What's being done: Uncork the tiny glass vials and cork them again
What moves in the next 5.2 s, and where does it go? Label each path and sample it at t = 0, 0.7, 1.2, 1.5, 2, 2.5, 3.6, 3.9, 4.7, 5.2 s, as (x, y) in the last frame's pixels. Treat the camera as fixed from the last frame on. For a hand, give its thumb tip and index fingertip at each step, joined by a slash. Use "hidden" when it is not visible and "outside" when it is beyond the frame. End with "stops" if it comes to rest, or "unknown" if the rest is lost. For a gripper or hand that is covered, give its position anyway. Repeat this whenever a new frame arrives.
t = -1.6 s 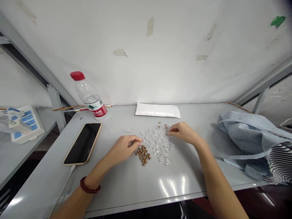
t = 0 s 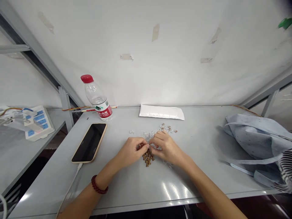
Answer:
tiny glass vial: (149, 145) (165, 139) hidden hidden hidden hidden hidden hidden hidden hidden
tiny glass vial: (175, 131) hidden hidden hidden hidden (156, 143) (155, 145) (155, 146) (158, 138) hidden
small brown cork: hidden hidden hidden hidden hidden (154, 144) (154, 147) (154, 148) (144, 148) (150, 149)
left hand: (148, 145)/(147, 151) (141, 147)/(143, 149) (144, 145)/(150, 148) (140, 138)/(143, 139) (141, 139)/(144, 136) (155, 149)/(154, 146) (156, 150)/(155, 151) (155, 150)/(151, 160) (144, 148)/(142, 153) (145, 147)/(152, 151)
right hand: (153, 146)/(151, 148) (169, 140)/(167, 142) (177, 130)/(174, 132) (177, 132)/(172, 128) (175, 129)/(168, 123) (157, 143)/(157, 140) (156, 145)/(157, 142) (155, 146)/(155, 145) (159, 138)/(158, 140) (168, 131)/(164, 130)

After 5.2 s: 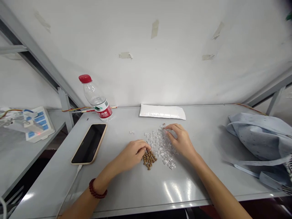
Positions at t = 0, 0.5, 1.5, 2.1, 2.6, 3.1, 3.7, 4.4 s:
tiny glass vial: hidden hidden (158, 139) (152, 143) (153, 140) (166, 127) hidden hidden
small brown cork: hidden hidden hidden (150, 143) (148, 140) (147, 151) hidden hidden
left hand: (144, 148)/(152, 152) (143, 143)/(147, 144) (149, 144)/(154, 142) (153, 144)/(155, 148) (146, 141)/(150, 142) (147, 149)/(147, 157) (145, 144)/(149, 148) (147, 145)/(150, 148)
right hand: (168, 131)/(164, 130) (169, 131)/(164, 130) (159, 141)/(158, 138) (155, 146)/(150, 144) (157, 142)/(153, 142) (171, 128)/(166, 127) (165, 130)/(161, 129) (165, 131)/(162, 131)

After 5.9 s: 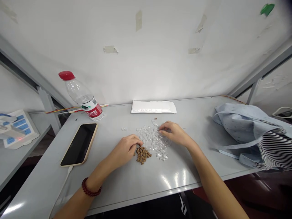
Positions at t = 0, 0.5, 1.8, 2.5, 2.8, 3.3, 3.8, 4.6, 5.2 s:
tiny glass vial: (159, 129) (157, 128) (145, 138) (154, 130) hidden hidden hidden hidden hidden
tiny glass vial: (155, 119) (155, 119) (155, 119) (155, 119) (155, 119) (153, 119) (158, 117) (141, 136) (147, 131)
small brown cork: hidden hidden (145, 140) (142, 143) (141, 146) hidden hidden hidden hidden
small brown cork: hidden hidden (156, 118) (156, 118) (156, 118) (157, 117) (158, 115) (140, 137) (132, 137)
left hand: (134, 143)/(143, 147) (133, 144)/(142, 147) (146, 140)/(146, 148) (138, 144)/(143, 145) (136, 145)/(145, 147) (133, 142)/(142, 145) (132, 138)/(140, 140) (142, 138)/(142, 141) (134, 139)/(134, 142)
right hand: (161, 131)/(159, 131) (160, 129)/(157, 130) (146, 141)/(144, 143) (155, 130)/(154, 131) (158, 126)/(156, 127) (157, 121)/(152, 120) (159, 119)/(157, 116) (143, 138)/(137, 137) (148, 131)/(149, 133)

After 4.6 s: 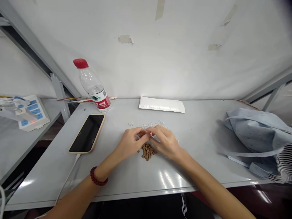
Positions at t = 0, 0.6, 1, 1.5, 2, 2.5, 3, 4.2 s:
tiny glass vial: (150, 133) (156, 128) (163, 123) hidden hidden hidden hidden hidden
tiny glass vial: hidden hidden hidden hidden (168, 124) (155, 131) hidden (149, 131)
small brown cork: (148, 133) (140, 133) (143, 142) hidden hidden hidden hidden hidden
small brown cork: hidden hidden hidden hidden hidden (144, 141) (140, 137) (147, 129)
left hand: (150, 134)/(149, 138) (141, 135)/(141, 138) (143, 141)/(147, 144) (130, 127)/(133, 121) (138, 132)/(141, 128) (143, 141)/(145, 145) (138, 138)/(141, 141) (146, 130)/(148, 131)
right hand: (152, 134)/(145, 133) (157, 128)/(157, 131) (164, 124)/(164, 125) (166, 124)/(165, 124) (169, 125)/(167, 124) (156, 131)/(153, 131) (166, 123)/(161, 119) (150, 133)/(146, 129)

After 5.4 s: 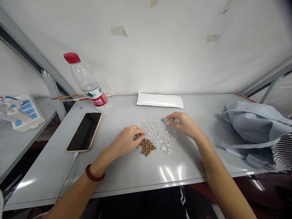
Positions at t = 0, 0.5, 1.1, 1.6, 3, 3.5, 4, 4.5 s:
tiny glass vial: hidden (166, 122) (156, 124) (150, 129) (151, 138) (161, 118) (161, 122) (159, 124)
small brown cork: hidden (146, 140) (144, 131) (147, 131) (150, 139) (160, 118) (160, 121) (159, 124)
left hand: (142, 136)/(148, 137) (144, 141)/(147, 144) (145, 132)/(145, 132) (147, 133)/(147, 129) (150, 138)/(149, 142) (139, 137)/(139, 138) (143, 142)/(143, 144) (138, 148)/(142, 145)
right hand: (168, 123)/(166, 121) (168, 124)/(165, 124) (160, 126)/(154, 125) (152, 131)/(148, 130) (152, 137)/(150, 136) (162, 116)/(160, 116) (165, 120)/(162, 120) (168, 127)/(166, 126)

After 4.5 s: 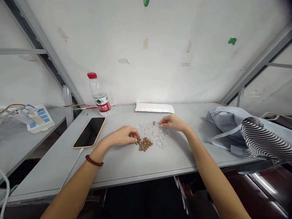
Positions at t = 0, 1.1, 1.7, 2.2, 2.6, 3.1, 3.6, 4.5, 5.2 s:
tiny glass vial: hidden (159, 129) (151, 125) (146, 128) (149, 128) (151, 122) (160, 123) hidden hidden
small brown cork: (138, 139) (141, 133) (144, 131) (145, 130) (147, 129) (150, 122) (159, 123) hidden hidden
left hand: (137, 141)/(140, 140) (141, 135)/(141, 136) (143, 132)/(144, 132) (145, 132)/(145, 132) (148, 131)/(147, 132) (141, 124)/(142, 126) (137, 130)/(138, 128) (144, 133)/(146, 134) (145, 139)/(146, 141)
right hand: (162, 126)/(160, 126) (160, 131)/(159, 128) (153, 128)/(151, 125) (148, 131)/(145, 129) (150, 131)/(148, 131) (154, 124)/(152, 122) (162, 123)/(161, 125) (150, 124)/(149, 122) (150, 127)/(149, 125)

